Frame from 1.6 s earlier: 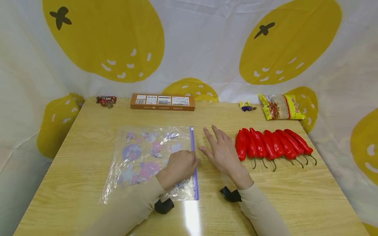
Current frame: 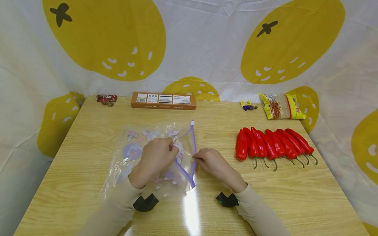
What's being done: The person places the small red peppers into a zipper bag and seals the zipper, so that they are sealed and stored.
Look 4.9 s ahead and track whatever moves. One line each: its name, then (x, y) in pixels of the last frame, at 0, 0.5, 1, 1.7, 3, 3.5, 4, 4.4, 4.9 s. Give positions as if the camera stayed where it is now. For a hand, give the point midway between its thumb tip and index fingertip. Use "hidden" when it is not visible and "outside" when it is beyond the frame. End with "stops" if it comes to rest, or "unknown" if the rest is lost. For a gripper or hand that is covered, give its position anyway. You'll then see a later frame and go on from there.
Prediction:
clear zipper bag with purple seal: (151, 161) (154, 158) (147, 158) (146, 158) (146, 160) (144, 160) stops
red pepper: (242, 145) (242, 145) (242, 145) (240, 143) (178, 154) (166, 148) (160, 147) stops
right hand: (193, 161) (196, 160) (197, 155) (242, 154) (192, 156) (180, 149) (182, 149) (238, 142) (251, 154)

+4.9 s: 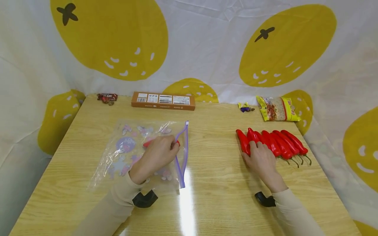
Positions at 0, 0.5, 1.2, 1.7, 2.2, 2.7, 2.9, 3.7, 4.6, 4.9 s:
red pepper: (244, 143) (227, 145) (185, 161) (173, 158) (164, 154) (161, 155) (155, 156) stops
red pepper: (254, 138) (254, 138) (254, 138) (254, 138) (254, 138) (254, 138) (254, 138) (254, 141) (207, 154) (189, 169)
right hand: (249, 153) (236, 148) (194, 164) (184, 160) (178, 153) (179, 153) (187, 154) (258, 150) (218, 155) (201, 165)

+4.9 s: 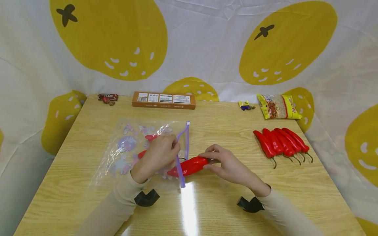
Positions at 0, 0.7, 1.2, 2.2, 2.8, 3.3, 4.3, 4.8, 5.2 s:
red pepper: (189, 167) (169, 164) (159, 164) (156, 167) stops
red pepper: (265, 144) (265, 144) (265, 144) (262, 140) (262, 140) (217, 143) (176, 152) (158, 155) (155, 155)
right hand: (202, 164) (182, 164) (177, 161) (262, 142) (267, 148) (226, 146) (192, 150) (177, 155) (180, 153)

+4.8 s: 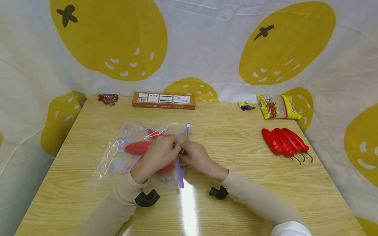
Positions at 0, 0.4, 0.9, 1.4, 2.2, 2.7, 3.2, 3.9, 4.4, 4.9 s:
red pepper: (158, 155) (155, 156) (149, 156) stops
red pepper: (272, 142) (272, 142) (271, 140) (271, 139) (206, 147) (182, 150) (166, 146) (158, 143) (155, 142) (155, 142)
right hand: (177, 156) (180, 154) (256, 131) (275, 143) (214, 150) (196, 155) (184, 153) (181, 154) (257, 133) (286, 149)

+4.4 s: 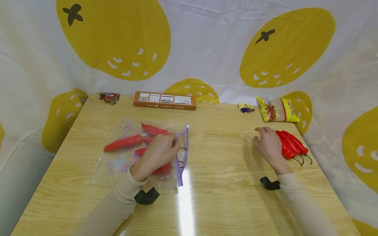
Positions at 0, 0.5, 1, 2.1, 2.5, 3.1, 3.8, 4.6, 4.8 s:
red pepper: (285, 147) (279, 143) (256, 135) (184, 153) (170, 152) (155, 151) stops
red pepper: (290, 142) (290, 142) (290, 142) (290, 142) (290, 142) (290, 142) (290, 142) (283, 139) (276, 132)
right hand: (257, 134) (285, 151) (259, 138) (194, 156) (182, 154) (173, 157) (257, 130) (289, 145) (280, 136)

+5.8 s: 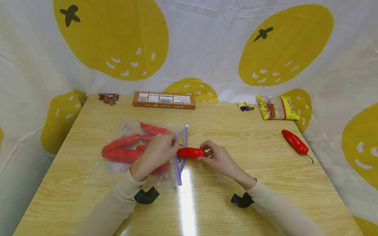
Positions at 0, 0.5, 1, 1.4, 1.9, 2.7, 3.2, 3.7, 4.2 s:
red pepper: (188, 153) (176, 151) (162, 153) (160, 154) (160, 154) (160, 154) (160, 154) (160, 154) hidden
red pepper: (295, 142) (295, 142) (295, 142) (295, 142) (295, 142) (287, 134) (220, 135) (187, 144) (174, 139)
right hand: (198, 155) (189, 151) (177, 154) (180, 154) (264, 128) (293, 141) (229, 140) (198, 148) (186, 144)

